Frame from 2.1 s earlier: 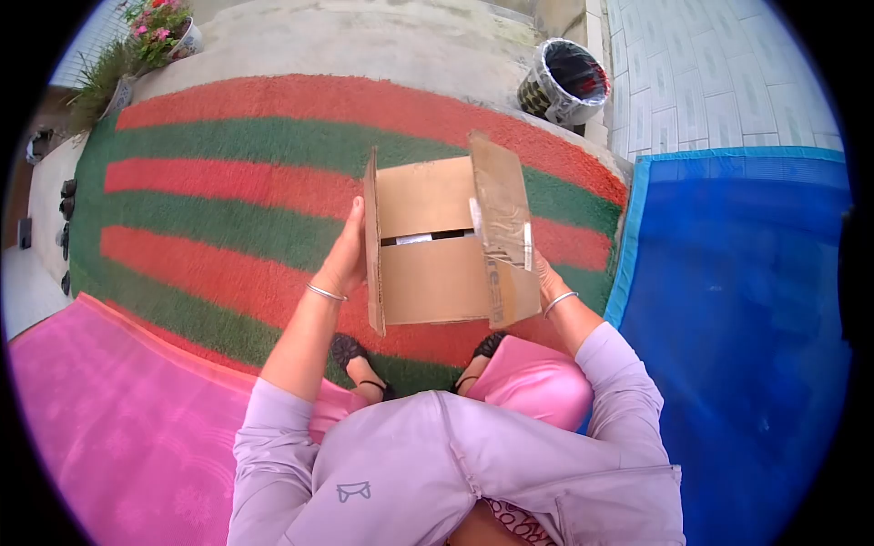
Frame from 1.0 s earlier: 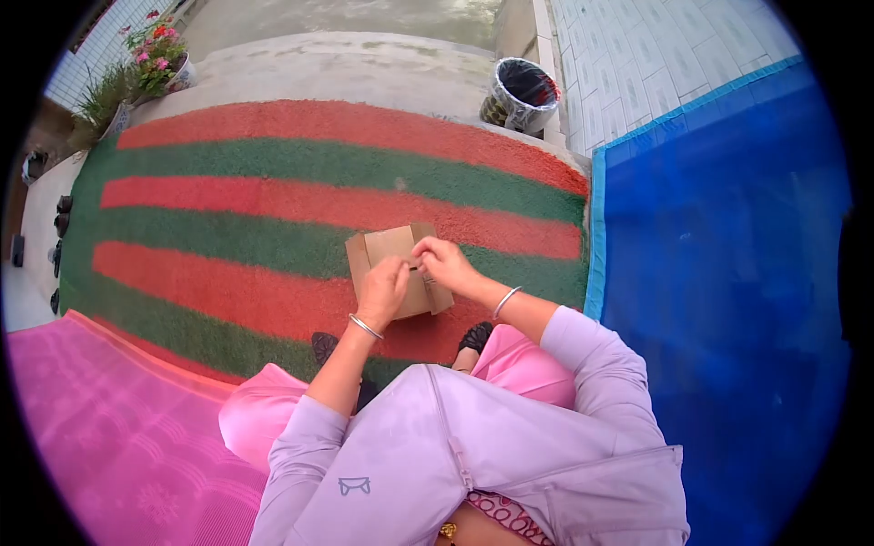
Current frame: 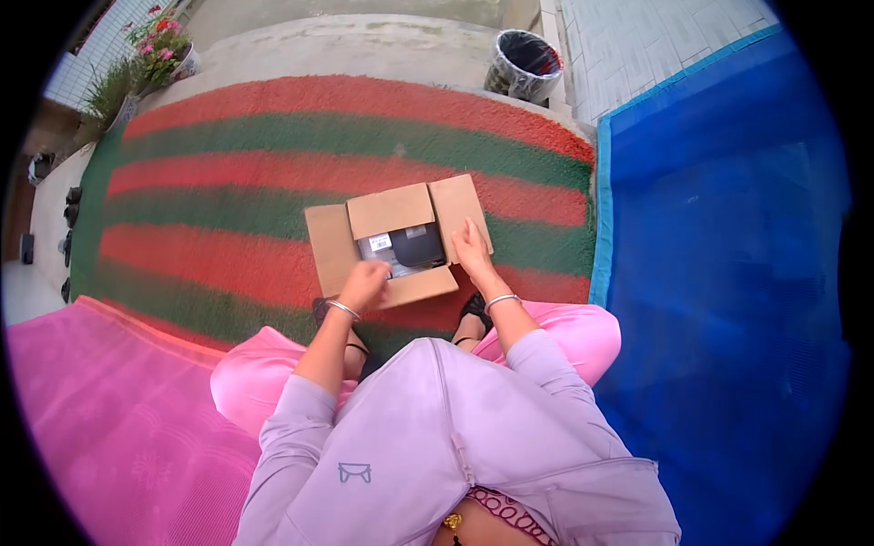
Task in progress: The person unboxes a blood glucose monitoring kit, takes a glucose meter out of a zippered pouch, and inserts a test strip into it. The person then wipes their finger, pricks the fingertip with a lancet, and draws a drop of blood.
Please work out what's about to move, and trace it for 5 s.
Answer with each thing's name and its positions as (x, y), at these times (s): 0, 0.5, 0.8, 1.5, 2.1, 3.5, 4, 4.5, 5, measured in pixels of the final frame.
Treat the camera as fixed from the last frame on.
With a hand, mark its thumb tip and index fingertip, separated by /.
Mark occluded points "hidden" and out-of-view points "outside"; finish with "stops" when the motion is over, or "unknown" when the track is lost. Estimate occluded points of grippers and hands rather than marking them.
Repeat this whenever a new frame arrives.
cardboard box: (400, 244) (397, 248) (395, 245) (396, 225) stops
black zippered pouch: (417, 246) (417, 246) (417, 246) (417, 246) (417, 228) (318, 255) (243, 273) (271, 290) (276, 293)
left hand: (382, 269)/(383, 270) (375, 258)/(376, 258) (360, 244)/(359, 237) (373, 187)/(371, 173) (354, 242)/(360, 237) (283, 261)/(308, 256) (226, 263)/(240, 260) (281, 288)/(251, 288) (241, 270)/(240, 257)
right hand: (451, 235)/(465, 218) (424, 272)/(424, 258) (421, 267)/(420, 251) (405, 264)/(423, 218) (414, 264)/(397, 221) (366, 340)/(357, 293) (386, 252)/(391, 234) (368, 241)/(391, 219) (364, 259)/(378, 229)

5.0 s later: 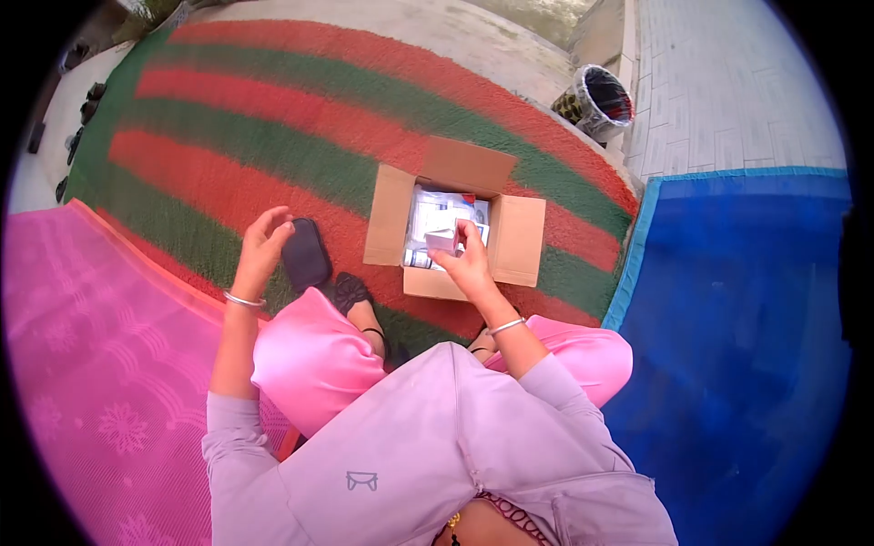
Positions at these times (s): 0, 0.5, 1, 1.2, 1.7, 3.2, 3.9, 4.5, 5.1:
small white and red carton: (442, 240) (499, 343) (508, 361) (513, 364) (510, 365) (490, 374) (520, 382) (519, 376) (475, 377)
blue lancet: hidden hidden hidden hidden hidden hidden (509, 400) (511, 401) (445, 374)
left hand: (292, 229)/(291, 212) (490, 371)/(516, 333) (481, 389)/(505, 373) (489, 393)/(520, 377) (481, 398)/(506, 385) (480, 382)/(489, 376) (494, 403)/(509, 396) (497, 406)/(514, 399) (437, 372)/(446, 370)
right hand: (431, 254)/(451, 227) (474, 354)/(500, 316) (497, 367)/(529, 342) (506, 370)/(534, 348) (507, 372)/(534, 346) (493, 386)/(506, 360) (524, 406)/(521, 359) (515, 405)/(517, 349) (479, 402)/(480, 365)

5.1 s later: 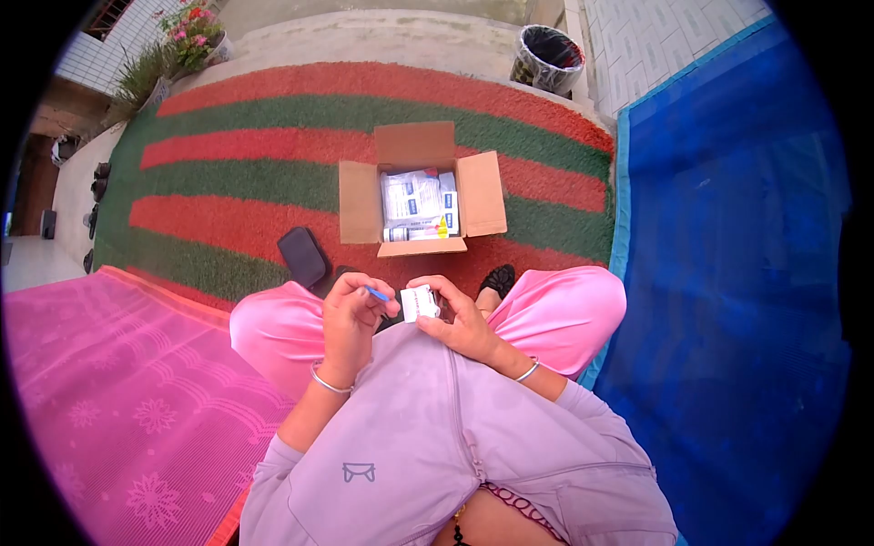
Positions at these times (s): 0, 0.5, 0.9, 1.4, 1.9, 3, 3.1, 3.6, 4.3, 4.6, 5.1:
small white and red carton: (419, 303) (432, 287) (397, 261) (377, 231) (320, 220) stops
blue lancet: (378, 295) (234, 243) (299, 263) (300, 256) hidden hidden hidden (300, 255) stops
small white vial: (397, 233) (397, 233) (397, 233) (397, 233) hidden (398, 224) (397, 216) (310, 237) (283, 272) stops
left hand: (363, 289)/(371, 285) (224, 244)/(230, 239) (287, 263)/(290, 262) (287, 257)/(289, 256) (307, 225)/(303, 182) (296, 229)/(289, 215) (292, 236)/(290, 225) (296, 243)/(298, 226) (288, 270)/(279, 266) (287, 276)/(273, 267) (266, 276)/(263, 270)
right hand: (419, 321)/(413, 285) (427, 302)/(418, 261) (395, 271)/(385, 237) (371, 237)/(365, 213) (317, 206)/(323, 183) (401, 227)/(402, 218) (398, 220)/(398, 211) (340, 241)/(336, 227) (446, 207)/(447, 200) (444, 206)/(443, 197) (458, 184)/(461, 183)

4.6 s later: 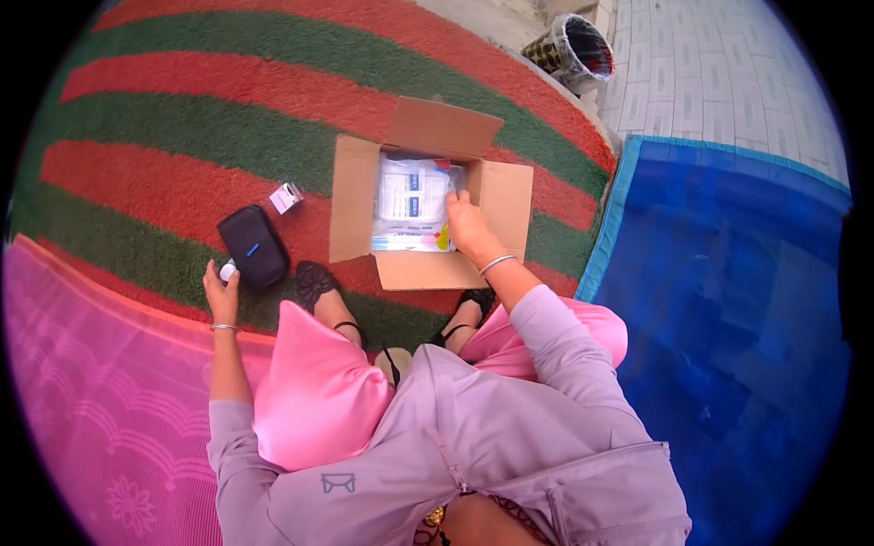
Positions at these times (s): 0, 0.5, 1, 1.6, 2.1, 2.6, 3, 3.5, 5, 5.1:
white and blue wipe packet: (469, 206) (492, 209) (487, 395) (505, 435) (557, 385) (537, 430) (525, 446) (540, 442) (537, 421) (523, 411)
white and blue wipe packet: hidden (463, 212) (408, 356) (434, 398) (415, 306) (423, 236) stops
left hand: (232, 272)/(213, 259) (210, 284)/(203, 272) (462, 398)/(456, 371) (488, 431)/(478, 427) (461, 327)/(463, 322) (537, 408)/(537, 398) (522, 434)/(519, 433) (531, 454)/(544, 461) (528, 456)/(523, 452) (519, 433)/(513, 429)
right hand: (455, 215)/(454, 201) (500, 211)/(500, 207) (490, 387)/(486, 380) (501, 434)/(495, 427) (577, 366)/(554, 375) (551, 433)/(540, 422) (541, 434)/(533, 430) (533, 415)/(530, 420) (550, 385)/(533, 387) (543, 387)/(527, 389)

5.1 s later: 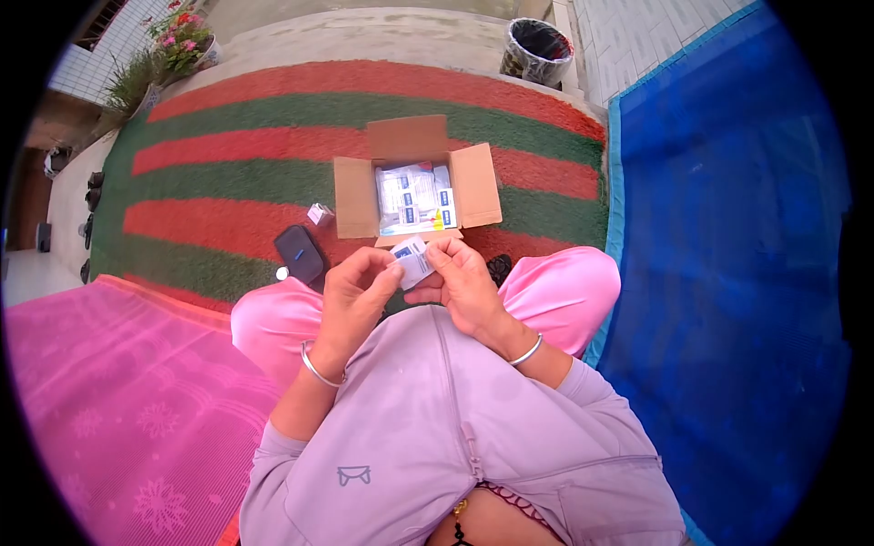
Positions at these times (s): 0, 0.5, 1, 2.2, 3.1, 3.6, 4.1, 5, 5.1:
cardboard box: (415, 188) (415, 188) (412, 189) (457, 152) (455, 143) stops
white and blue wipe packet: (411, 261) (392, 262) (252, 230) (294, 223) (398, 147) (453, 167) stops
left hand: (397, 269)/(397, 271) (380, 262)/(381, 260) (237, 240)/(240, 236) (288, 228)/(287, 227) (391, 144)/(390, 146) (451, 164)/(449, 165) (429, 147)/(427, 142) (298, 251)/(298, 247) (298, 250)/(299, 247)
right hand: (433, 245)/(423, 252) (432, 244)/(420, 251) (425, 226)/(424, 221) (485, 186)/(481, 186) (449, 163)/(446, 156) (507, 181)/(502, 175) (497, 178)/(493, 172) (430, 197)/(420, 184) (425, 196)/(416, 185)

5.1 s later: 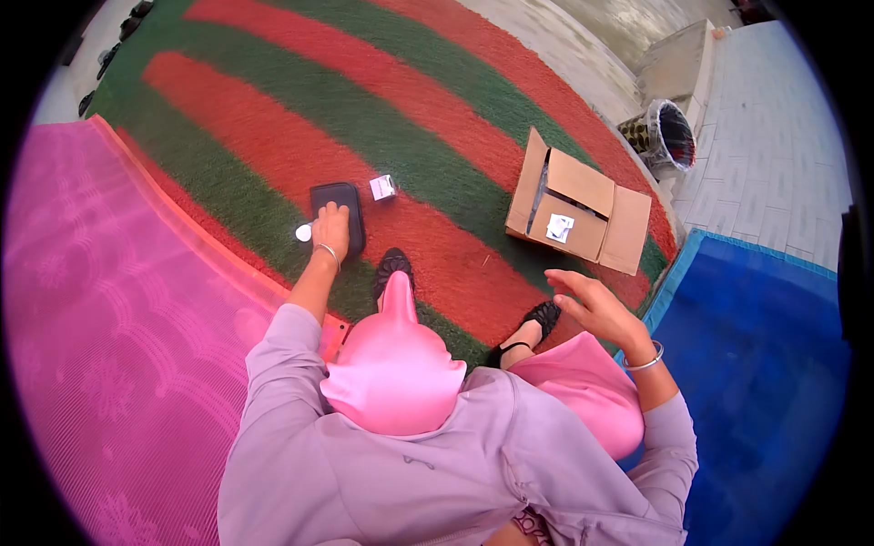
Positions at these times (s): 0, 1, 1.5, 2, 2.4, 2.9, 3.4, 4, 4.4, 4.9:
blue lancet: hidden hidden (491, 264) (478, 261) (402, 232) (482, 225) (570, 265) (571, 248) (575, 246) (590, 257)
left hand: (341, 220)/(343, 216) (348, 211)/(349, 206) (476, 254)/(474, 247) (465, 245)/(444, 255) (394, 217)/(387, 246) (477, 213)/(466, 223) (564, 267)/(563, 265) (568, 249)/(566, 250) (573, 252)/(568, 254) (486, 120)/(487, 125)
right hand: (560, 299)/(553, 272) (536, 300)/(527, 274) (498, 261)/(483, 274) (491, 263)/(497, 259) (487, 235)/(486, 217) (558, 283)/(548, 271) (585, 297)/(576, 289) (586, 283)/(579, 279) (584, 286)/(576, 283) (610, 306)/(600, 299)

